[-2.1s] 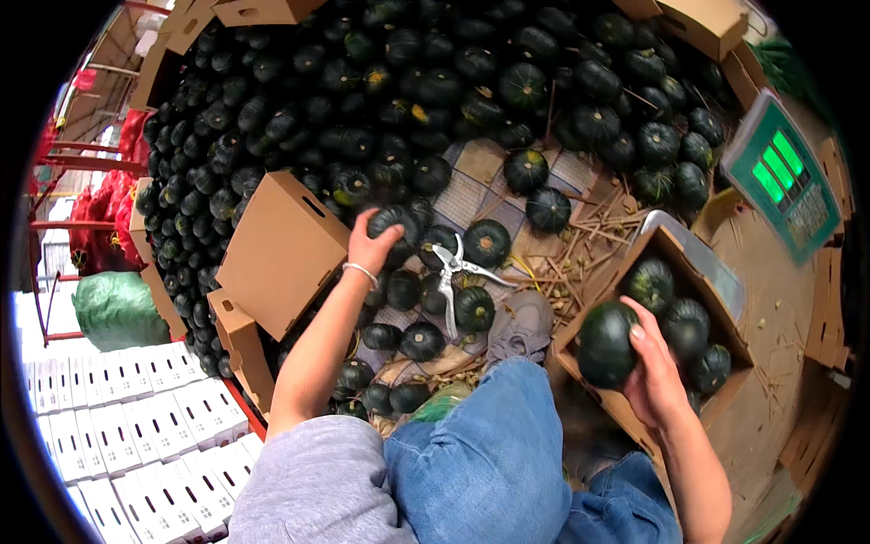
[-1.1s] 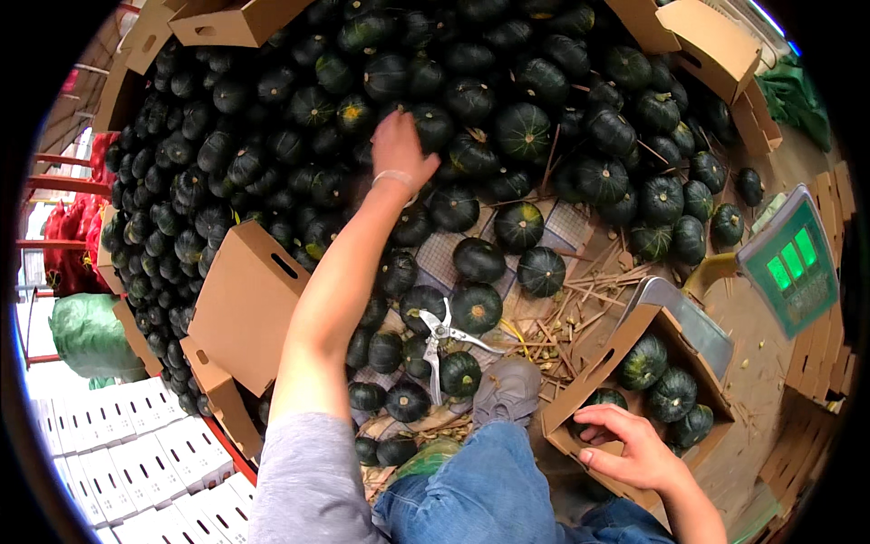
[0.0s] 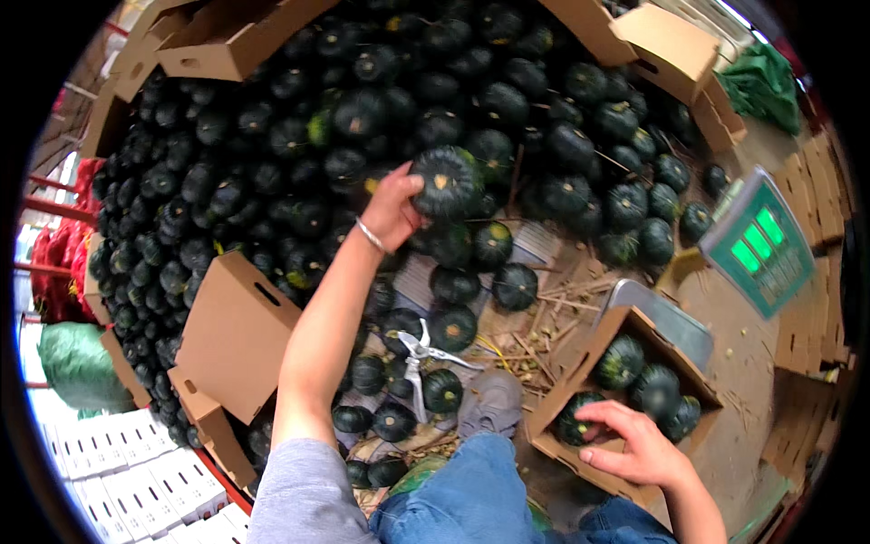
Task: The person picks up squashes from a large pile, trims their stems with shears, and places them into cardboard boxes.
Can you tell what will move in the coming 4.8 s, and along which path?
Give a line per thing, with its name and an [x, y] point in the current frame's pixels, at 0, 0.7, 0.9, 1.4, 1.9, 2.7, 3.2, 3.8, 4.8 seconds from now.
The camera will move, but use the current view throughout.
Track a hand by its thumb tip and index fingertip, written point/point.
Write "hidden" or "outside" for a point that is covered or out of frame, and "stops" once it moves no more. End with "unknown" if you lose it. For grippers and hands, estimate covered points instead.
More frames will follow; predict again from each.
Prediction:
metal pruning shears: [421, 354] [421, 354] [421, 354] [421, 354] [419, 355] [428, 390] [452, 358] [492, 375] [554, 398]
dark green squash: [446, 182] [513, 361] hidden hidden hidden hidden hidden hidden hidden
dark green squash: hidden [397, 153] [405, 163] [345, 325] [356, 385] [427, 440] stops
dark green squash: hidden hidden hidden hidden hidden hidden [306, 240] [355, 333] [446, 390]
left hand: [419, 179]/[433, 162] [421, 154]/[392, 128] [393, 135]/[390, 139] [320, 310]/[363, 297] [361, 384]/[354, 361] [422, 337]/[421, 337] [332, 263]/[305, 234] [335, 325]/[382, 306] [412, 379]/[450, 364]
right hand: [584, 457]/[583, 417] [562, 413]/[553, 353] [550, 450]/[533, 402] [500, 419]/[509, 396] [420, 387]/[451, 343] [441, 415]/[455, 365] [502, 369]/[459, 336] [511, 409]/[505, 357] [584, 422]/[577, 374]

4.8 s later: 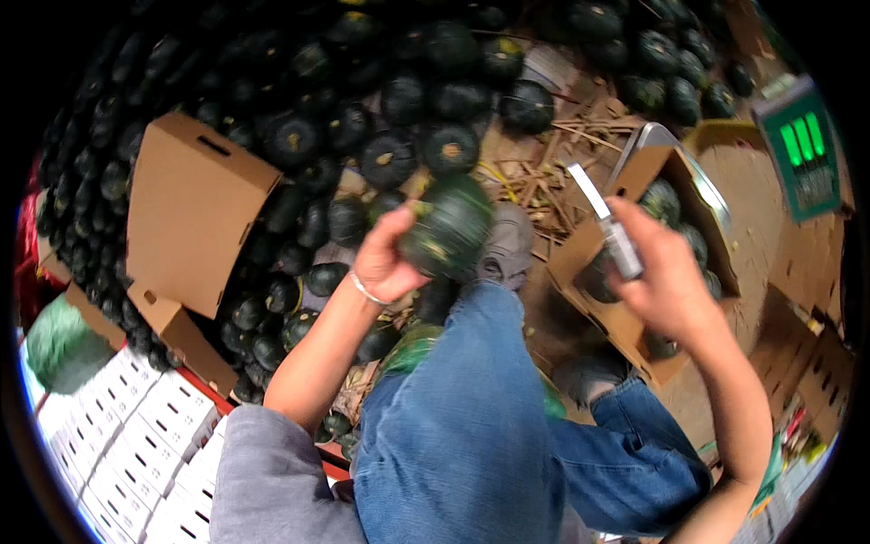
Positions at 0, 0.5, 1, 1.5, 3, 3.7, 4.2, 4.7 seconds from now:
metal pruning shears: [609, 228] [707, 396] [619, 398] hidden hidden hidden hidden hidden
brown cardboard box: [646, 258] [646, 258] [646, 258] [655, 269] [721, 345] stops
brown cardboard box: [194, 211] [194, 211] [194, 211] [194, 211] [184, 200] [197, 190] [471, 242] [672, 205]
dark green squash: [447, 227] [619, 219] [644, 305] [644, 305] hidden hidden hidden hidden
left hand: [407, 211]/[450, 195] [611, 229]/[622, 179] [559, 212]/[568, 192] [568, 253]/[566, 198] [224, 243]/[182, 237] [150, 254]/[160, 249] [376, 292]/[378, 270] outside
right hand: [627, 271]/[620, 207] [682, 402]/[704, 388] [592, 397]/[617, 402] [645, 362]/[648, 341] [769, 349]/[771, 333] [742, 365]/[749, 341] [728, 341]/[725, 221] [642, 377]/[630, 354]

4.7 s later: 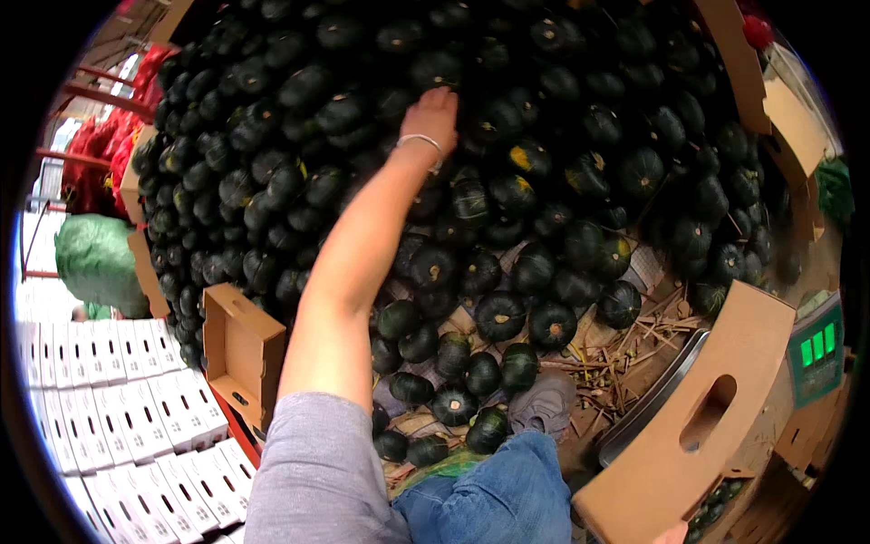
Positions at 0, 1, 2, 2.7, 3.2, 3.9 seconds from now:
dark green squash: hidden [432, 121] [637, 433] [678, 408] [700, 391] [700, 391]
dark green squash: hidden hidden hidden [586, 351] [612, 408] [604, 430]
left hand: [449, 130]/[454, 99] [438, 128]/[446, 105] [608, 338]/[613, 311] [569, 316]/[593, 328] [537, 296]/[535, 252] [547, 347]/[552, 313]
right hand: [632, 531]/[629, 515] [656, 490]/[668, 468] [644, 442]/[672, 406] [679, 406]/[704, 377] [620, 402]/[638, 371] [609, 441]/[637, 397]

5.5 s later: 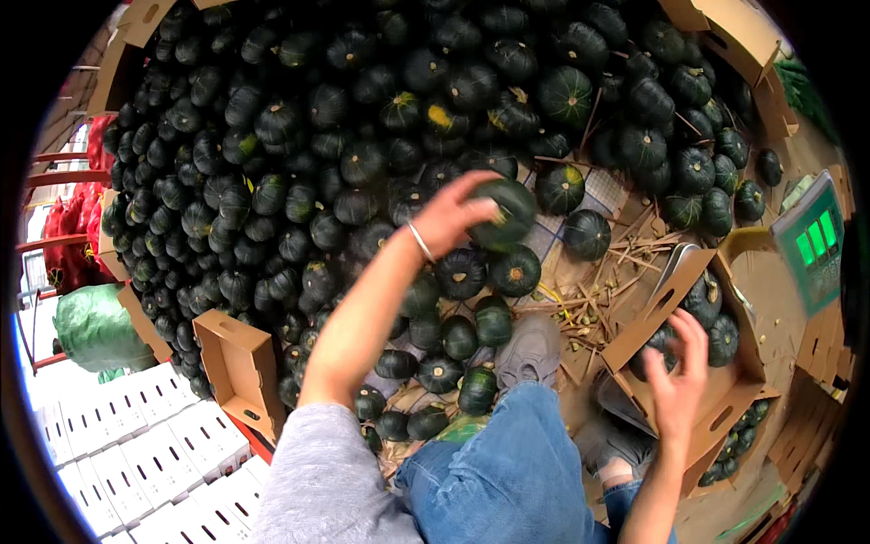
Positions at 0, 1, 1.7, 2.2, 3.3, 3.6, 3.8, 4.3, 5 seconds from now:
metal pruning shears: hidden hidden hidden hidden [662, 497] [662, 497] [662, 497] [624, 487] [686, 435]
dark green squash: hidden [520, 259] [671, 398] [679, 393] stops
dark green squash: hidden [366, 154] [371, 163] [590, 320] [729, 427] [734, 391] stops
green squash with orange patch: hidden hidden hidden [332, 66] [614, 306] [697, 443] [693, 418] stops
left hand: [493, 207]/[498, 178] [489, 250]/[497, 237] [357, 157]/[386, 148] [366, 92]/[348, 64] [612, 263]/[631, 264] [686, 444]/[707, 411] [682, 408]/[696, 382] [650, 360]/[667, 340] [660, 396]/[692, 367]
right hand: [649, 354]/[675, 315] [525, 320]/[565, 262] [689, 400]/[703, 379] [600, 329]/[616, 277] [718, 426]/[742, 409] [720, 386]/[741, 371] [714, 433]/[731, 427] [599, 489]/[621, 495] [677, 453]/[696, 423]

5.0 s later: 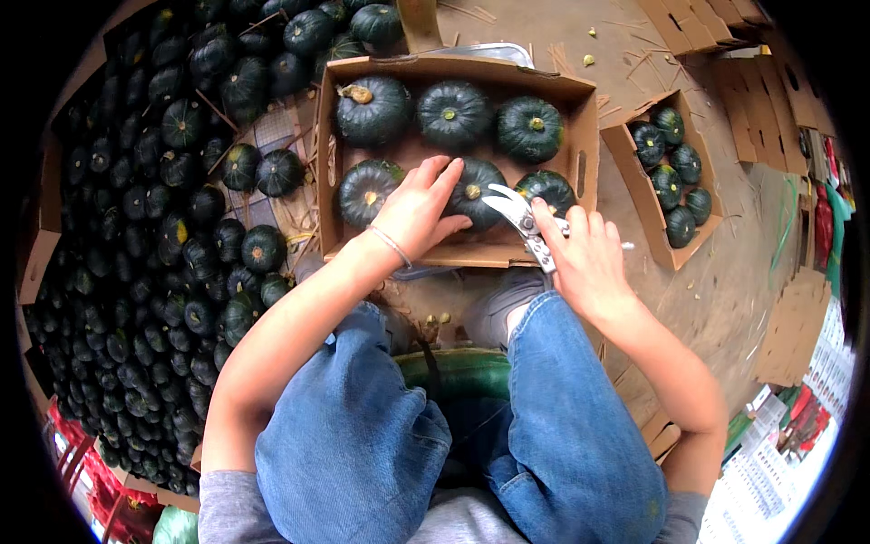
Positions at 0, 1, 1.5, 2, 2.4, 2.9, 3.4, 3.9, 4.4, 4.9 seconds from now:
metal pruning shears: [530, 227] [561, 154] [550, 177] [395, 116] [522, 136] [566, 250] [586, 324] hidden hidden hidden
brown cardboard box: [457, 163] [457, 163] [457, 163] [457, 163] [457, 163] [441, 161] [573, 158] hidden hidden hidden
brown cardboard box: [212, 467] [212, 467] [212, 467] [212, 467] [212, 467] [212, 467] [212, 467] [212, 467] [242, 467] [222, 289]
left hand: [460, 219]/[461, 161] [521, 119]/[529, 110] [455, 108]/[465, 101] [357, 95]/[357, 86] [263, 152]/[260, 150] [320, 220]/[315, 184] [482, 177]/[482, 106] [246, 381]/[230, 367] [280, 460]/[271, 467] [239, 397]/[225, 397]
right hand: [564, 251]/[540, 203] [590, 191]/[583, 144] [553, 218]/[556, 157] [442, 136]/[424, 95] [528, 179]/[544, 125] [580, 254]/[581, 237] [636, 291]/[633, 275] [680, 252]/[676, 244] [743, 214]/[745, 216] [241, 336]/[200, 339]

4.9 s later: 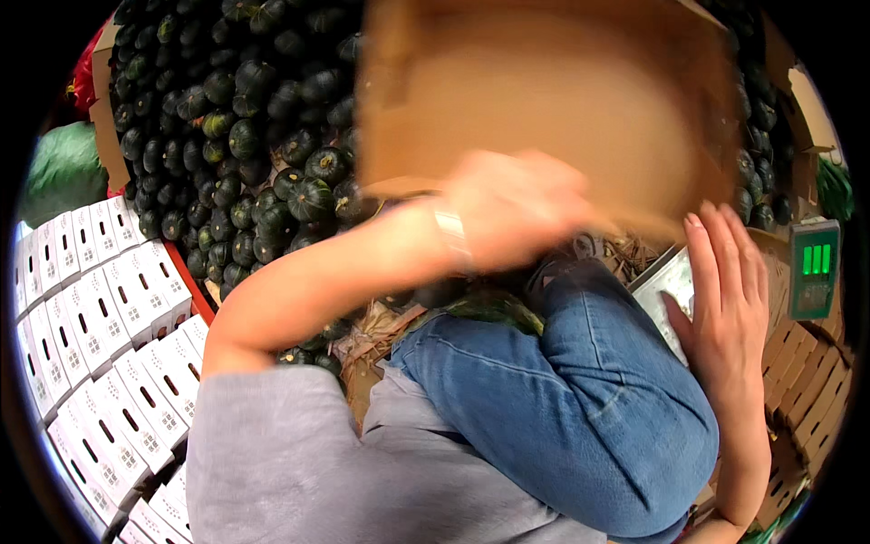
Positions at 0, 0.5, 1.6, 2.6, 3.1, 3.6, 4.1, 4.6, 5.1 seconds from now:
brown cardboard box: [544, 116] [707, 300] stops
dark green squash: [519, 264] [519, 263] [714, 279] [731, 256] stops
dark green squash: [595, 157] [595, 157] [595, 156] [639, 250] [617, 211] [615, 131] stops
green squash with light patch: hidden [541, 159] [541, 159] [541, 159] [538, 170] [614, 238] [615, 195] [594, 173] [599, 173]
green squash with orange patch: hidden hidden hidden [558, 131] [558, 131] [558, 131] [548, 146] [540, 142] [540, 142]
small dark green squash: hidden hidden hidden hidden hidden hidden hidden [417, 126] [399, 167]
left hand: [534, 225]/[540, 210] [518, 295]/[497, 243] [582, 182]/[607, 157] [639, 224]/[637, 214] [536, 141]/[554, 139] [548, 176]/[543, 161] [549, 126]/[556, 120] [423, 143]/[420, 101] [420, 227]/[414, 191]
right hand: [703, 289]/[705, 246] [675, 394]/[681, 386] [730, 273]/[734, 283] [626, 262]/[647, 227] [630, 200]/[636, 195] [621, 224]/[619, 207] [632, 181]/[627, 183] [597, 176]/[616, 164] [620, 240]/[625, 222]

